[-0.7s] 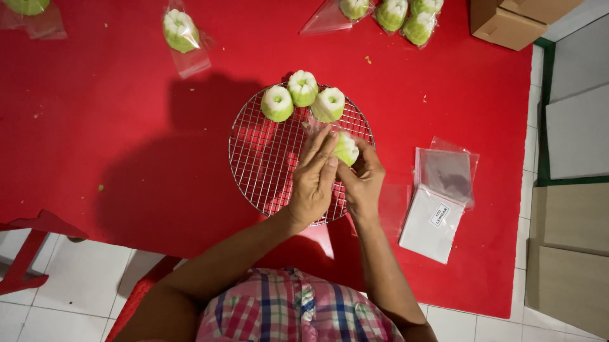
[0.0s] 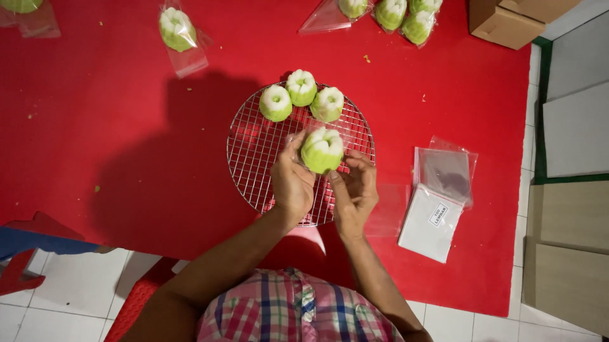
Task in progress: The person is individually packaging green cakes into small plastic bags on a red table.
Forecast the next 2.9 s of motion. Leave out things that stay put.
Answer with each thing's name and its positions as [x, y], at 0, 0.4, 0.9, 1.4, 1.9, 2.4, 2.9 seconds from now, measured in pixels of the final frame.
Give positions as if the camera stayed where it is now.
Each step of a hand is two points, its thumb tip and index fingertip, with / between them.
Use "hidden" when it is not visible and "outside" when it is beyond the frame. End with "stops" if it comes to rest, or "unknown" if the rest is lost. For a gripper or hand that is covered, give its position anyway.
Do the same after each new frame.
green and white cake in a clear plastic bag: [322, 151] [341, 150] [340, 150] [342, 156] [342, 148] [324, 150] [325, 144]
left hand: [289, 142]/[308, 129] [318, 163]/[321, 136] [334, 170]/[336, 143] [293, 135]/[306, 131] [360, 200]/[319, 132] [315, 163]/[307, 140] [323, 174]/[311, 140]
right hand: [334, 172]/[350, 162] [339, 166]/[362, 147] [332, 165]/[356, 143] [350, 170]/[358, 143] [337, 161]/[359, 138] [320, 167]/[341, 144] [324, 163]/[333, 142]

